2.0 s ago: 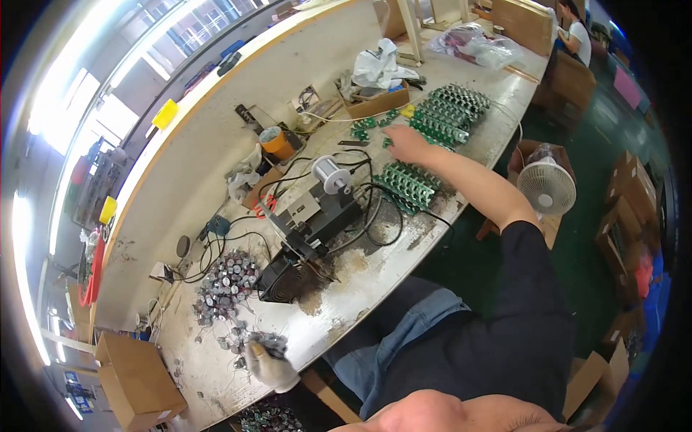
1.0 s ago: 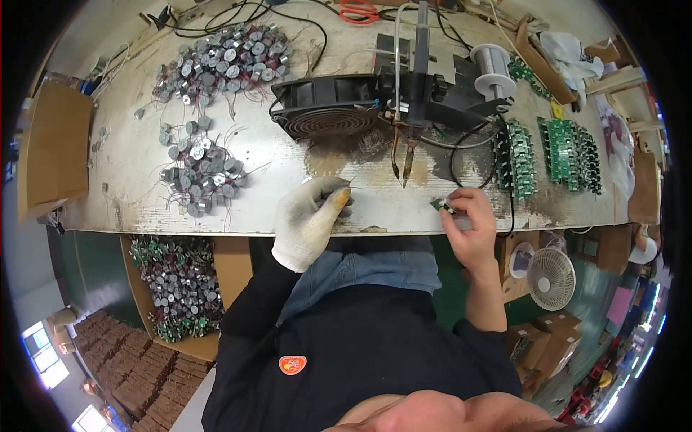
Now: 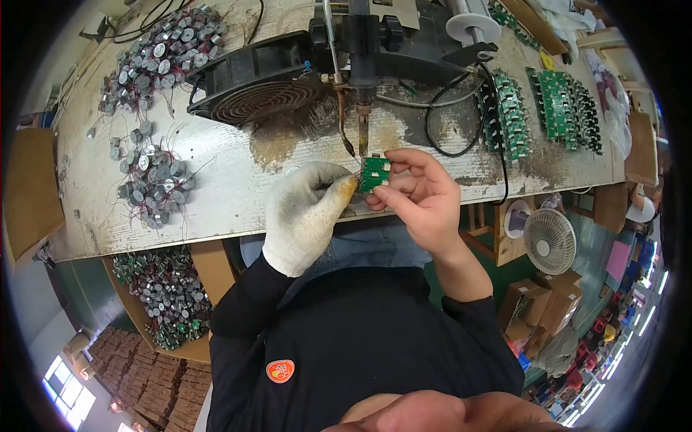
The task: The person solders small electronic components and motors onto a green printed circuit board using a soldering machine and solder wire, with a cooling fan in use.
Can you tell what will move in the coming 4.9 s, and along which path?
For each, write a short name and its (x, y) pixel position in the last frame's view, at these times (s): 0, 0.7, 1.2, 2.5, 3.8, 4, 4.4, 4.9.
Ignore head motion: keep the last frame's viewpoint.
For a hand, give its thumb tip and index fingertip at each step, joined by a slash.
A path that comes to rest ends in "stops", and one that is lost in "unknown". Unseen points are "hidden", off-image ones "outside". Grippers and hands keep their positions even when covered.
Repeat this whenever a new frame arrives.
small green circuit board: (374, 174) (375, 172) (372, 175) (378, 170) (385, 158) (387, 157) (383, 157) (389, 156)
small round wired motor: hidden hidden hidden (311, 117) (291, 133) stops
left hand: (347, 182)/(349, 182) (344, 177)/(349, 179) (341, 179)/(346, 182) (328, 193)/(317, 166) (181, 186)/(167, 178) (174, 192)/(166, 184) (171, 199)/(167, 193) (169, 233)/(159, 223)

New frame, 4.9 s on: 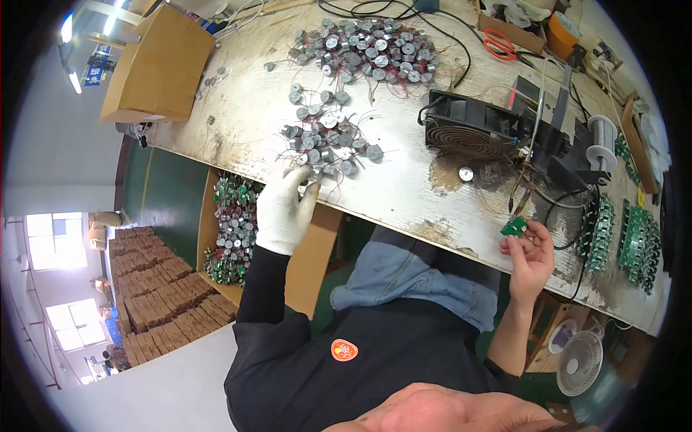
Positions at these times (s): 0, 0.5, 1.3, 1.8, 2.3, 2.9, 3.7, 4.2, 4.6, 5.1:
small green circuit board: (514, 227) (513, 226) (512, 229) (510, 227) (508, 229) (501, 235) (508, 228) (513, 223) stops
small round wired motor: hidden hidden (330, 172) (340, 172) (395, 185) (444, 198) hidden hidden hidden hidden
left hand: (319, 189)/(315, 176) (341, 188)/(327, 186) (299, 144)/(304, 135) (312, 152)/(320, 137) (469, 225)/(470, 219) (488, 236)/(485, 230) (487, 225)/(484, 228) stops
right hand: (512, 240)/(526, 221) (512, 240)/(526, 221) (510, 243)/(525, 224) (507, 241)/(523, 223) (506, 244)/(522, 224) (499, 248)/(506, 230) (506, 243)/(522, 220) (509, 239)/(527, 217) stops

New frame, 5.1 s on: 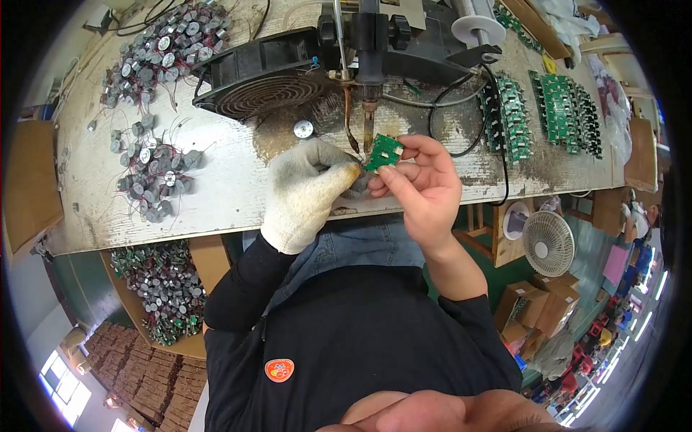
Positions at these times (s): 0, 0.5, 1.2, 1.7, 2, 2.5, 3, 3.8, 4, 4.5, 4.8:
small green circuit board: (383, 153) (381, 157) (379, 157) (381, 156) (376, 162) (416, 209) (483, 221) (451, 216) (439, 222) (341, 258) (197, 243)
small round wired motor: (304, 130) (304, 130) (304, 130) (304, 130) (304, 130) (344, 152) (370, 184) (407, 232) (416, 245) hidden hidden
left hand: (348, 167)/(350, 171) (349, 170)/(350, 173) (349, 170)/(349, 173) (348, 168)/(349, 172) (346, 172)/(346, 175) (374, 225)/(382, 215) (477, 244)/(476, 226) (439, 230)/(447, 221) (431, 234)/(445, 223) (317, 264)/(337, 239) (190, 259)/(191, 234)
right hand: (387, 175)/(400, 139) (384, 177)/(397, 143) (386, 176)/(393, 138) (387, 176)/(395, 139) (383, 180)/(392, 143) (420, 226)/(433, 195) (502, 221)/(503, 201) (476, 215)/(467, 218) (459, 217)/(450, 220) (451, 212)/(459, 204) (544, 139)/(554, 132)

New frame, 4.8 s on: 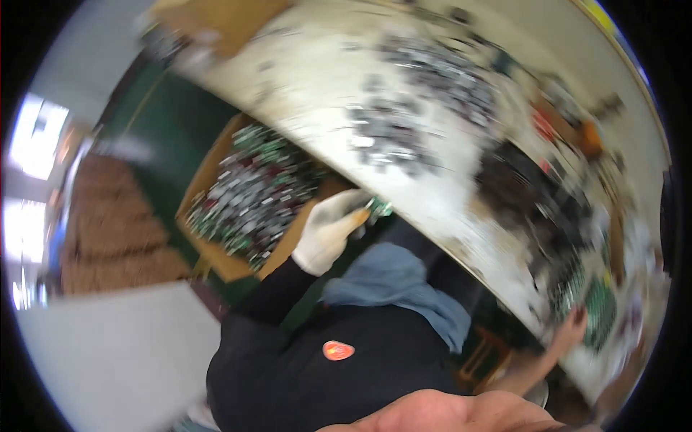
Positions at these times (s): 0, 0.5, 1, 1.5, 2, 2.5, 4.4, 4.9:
small green circuit board: (378, 208) (247, 166) hidden hidden hidden hidden hidden hidden
long green circuit board strip: hidden hidden (586, 272) (590, 302) (550, 312) (519, 273) (494, 278) (494, 275)
small round wired motor: hidden (352, 158) (352, 158) (345, 160) (335, 194) (423, 210) hidden hidden
left hand: (366, 213)/(373, 199) (245, 175)/(240, 167) (288, 185)/(284, 175) (348, 168)/(331, 155) (332, 172)/(334, 170) (433, 176)/(431, 178) (501, 248)/(495, 251) (502, 245)/(497, 247)
right hand: (576, 307)/(584, 306) (575, 282)/(581, 281) (579, 286)/(585, 283) (590, 312)/(594, 302) (538, 310)/(553, 304) (510, 289)/(525, 287) (498, 275)/(511, 261) (499, 273)/(512, 259)

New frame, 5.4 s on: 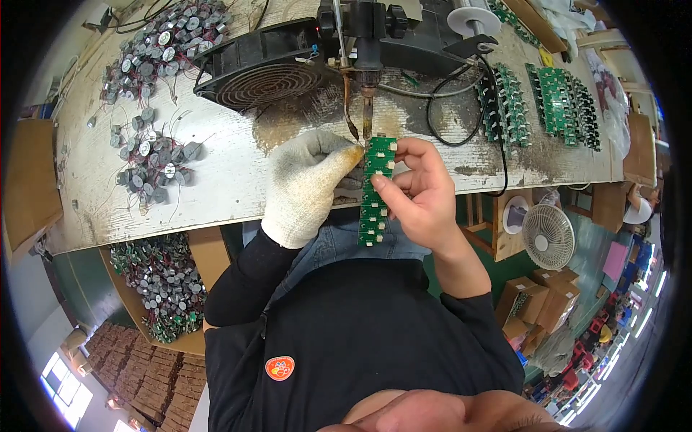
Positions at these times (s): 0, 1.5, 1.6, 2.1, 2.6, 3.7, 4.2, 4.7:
long green circuit board strip: (376, 190) (371, 194) (371, 196) (375, 195) (375, 194) (399, 160) (395, 158) (392, 157)
small round wired motor: hidden (294, 131) (292, 133) (302, 132) (300, 131) (309, 113) stops
left hand: (353, 148)/(354, 155) (339, 161)/(339, 154) (339, 162)/(340, 160) (344, 154)/(355, 158) (338, 168)/(355, 148) (166, 176)/(152, 167) (180, 126)/(174, 126) (95, 154)/(99, 143)
right hand: (379, 183)/(391, 149) (375, 185)/(381, 156) (375, 187)/(382, 158) (378, 189)/(385, 158) (378, 186)/(387, 154) (399, 158)/(411, 118) (395, 156)/(408, 116) (391, 156)/(406, 117)

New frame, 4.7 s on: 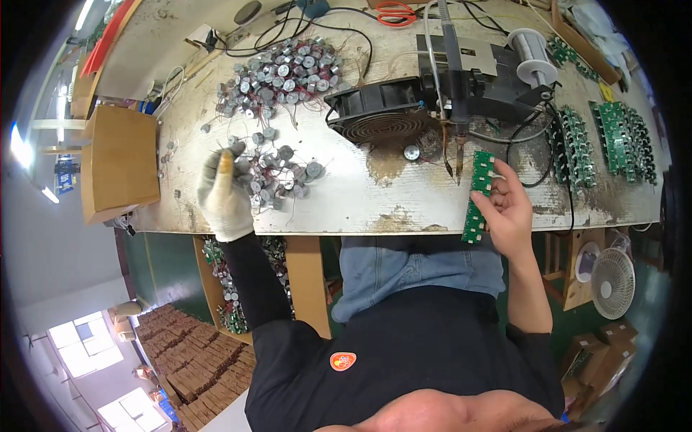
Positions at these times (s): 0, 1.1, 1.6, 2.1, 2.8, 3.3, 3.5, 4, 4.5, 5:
long green circuit board strip: (478, 197) (463, 214) (462, 214) (462, 212) (460, 216) (462, 216) (459, 216) (471, 205) stops
left hand: (225, 155)/(229, 147) (433, 203)/(433, 207) (443, 193)/(443, 198) (443, 190)/(444, 195) (441, 191)/(443, 196) (445, 187)/(446, 193) (442, 188)/(443, 195) (389, 191)/(377, 173) (321, 118)/(310, 117) (290, 123)/(289, 120)
right hand: (477, 196)/(490, 162) (465, 223)/(477, 177) (463, 221)/(476, 176) (464, 220)/(479, 172) (461, 225)/(477, 178) (462, 224)/(479, 176) (461, 224)/(477, 179) (471, 212)/(487, 171) (472, 204)/(485, 167) (473, 206)/(485, 168)

